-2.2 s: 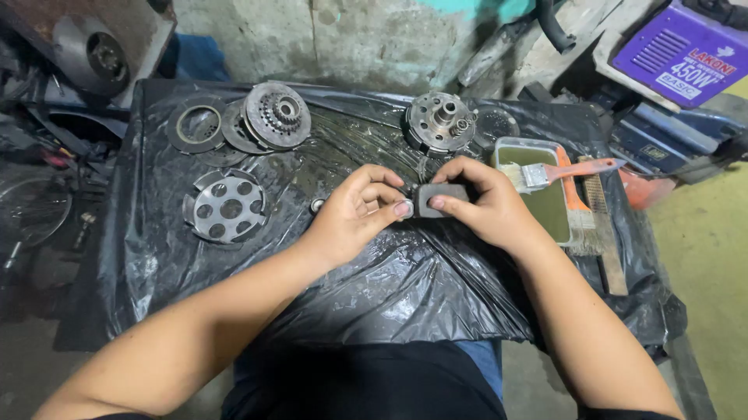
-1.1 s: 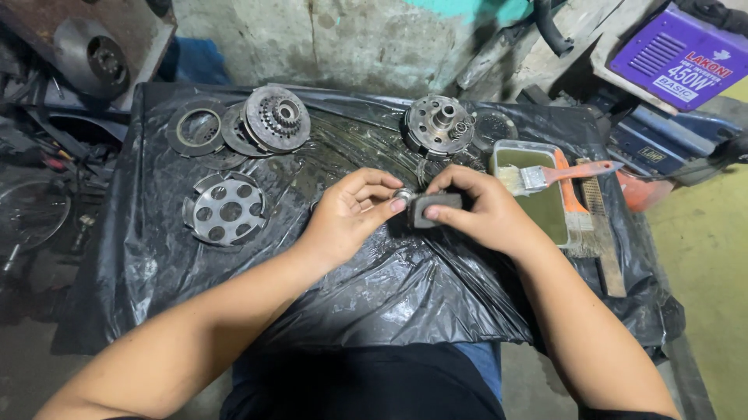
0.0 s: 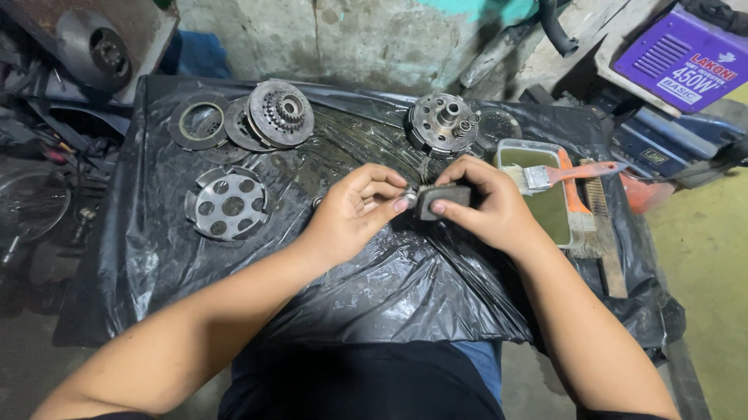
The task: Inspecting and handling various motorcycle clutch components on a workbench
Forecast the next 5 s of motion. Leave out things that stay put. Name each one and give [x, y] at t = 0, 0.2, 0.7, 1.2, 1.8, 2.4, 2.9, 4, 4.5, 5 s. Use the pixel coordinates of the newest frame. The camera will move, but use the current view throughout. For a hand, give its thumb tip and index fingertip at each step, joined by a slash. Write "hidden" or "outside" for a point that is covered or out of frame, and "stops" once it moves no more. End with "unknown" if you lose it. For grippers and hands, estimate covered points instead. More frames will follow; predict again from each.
right hand: [432, 206]/[440, 188] [430, 213]/[437, 195] [433, 209]/[442, 191] [426, 219]/[436, 196] [431, 215]/[440, 195] [431, 217]/[439, 197] [426, 224]/[436, 202] [432, 214]/[441, 195] [433, 207]/[444, 189] [431, 215]/[440, 196]

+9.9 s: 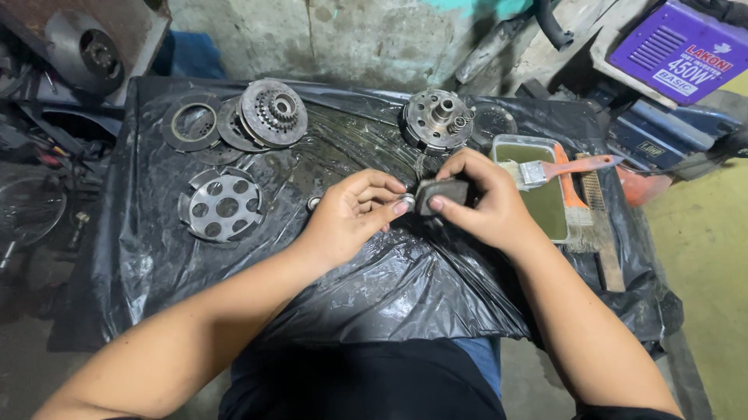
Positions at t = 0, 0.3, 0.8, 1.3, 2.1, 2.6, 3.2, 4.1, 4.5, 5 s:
dark block wire brush: [442, 198] [441, 202] [439, 205] [442, 203] [438, 208] [438, 210] [442, 203] [436, 213] stops
right hand: [431, 199]/[442, 182] [430, 207]/[439, 188] [429, 209]/[438, 191] [430, 206]/[440, 189] [425, 213]/[435, 193] [424, 216]/[435, 195] [432, 210]/[440, 189] [422, 222]/[432, 200] stops

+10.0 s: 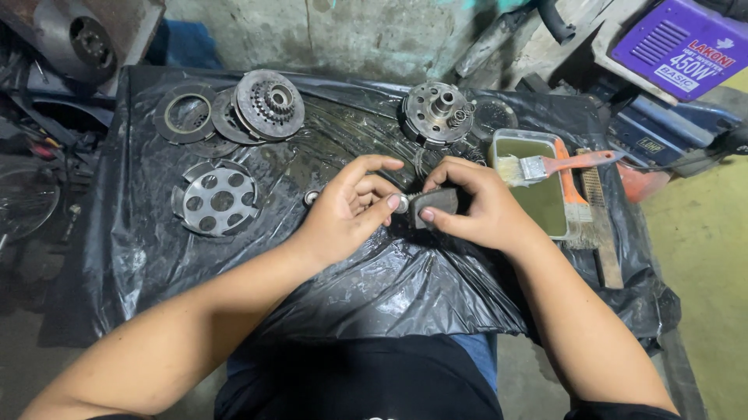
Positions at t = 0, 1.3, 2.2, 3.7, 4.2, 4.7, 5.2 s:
small silver metal nut: [401, 203] [400, 210] [400, 190] [400, 186] stops
dark block wire brush: [434, 208] [433, 206] [435, 195] [434, 189] [433, 192] [426, 201] [429, 194]
left hand: [395, 201]/[398, 163] [398, 204]/[401, 167] [396, 190]/[398, 167] [398, 188]/[399, 174] stops
right hand: [420, 213]/[428, 193] [420, 210]/[427, 191] [424, 197]/[431, 181] [425, 193]/[434, 173] [424, 197]/[431, 177] [416, 206]/[423, 186] [421, 199]/[428, 178]

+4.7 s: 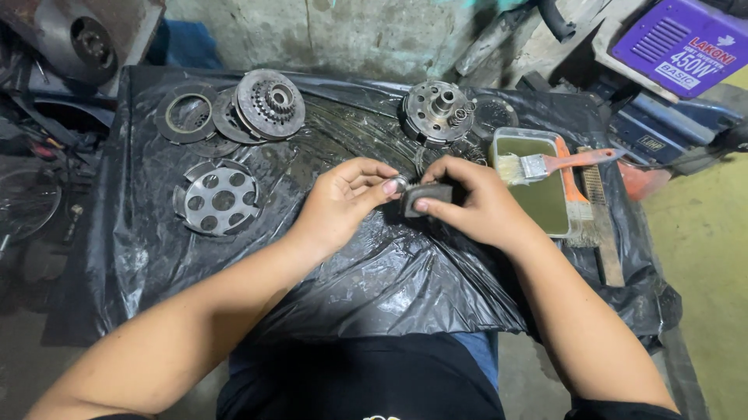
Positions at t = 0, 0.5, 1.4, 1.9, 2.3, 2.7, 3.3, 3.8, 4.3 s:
right hand: [418, 206]/[425, 185] [423, 198]/[430, 177] [426, 195]/[434, 174] [423, 199]/[431, 177] [424, 194]/[432, 172] [424, 198]/[432, 176] [418, 206]/[426, 184] [421, 202]/[430, 180] [424, 198]/[432, 178]

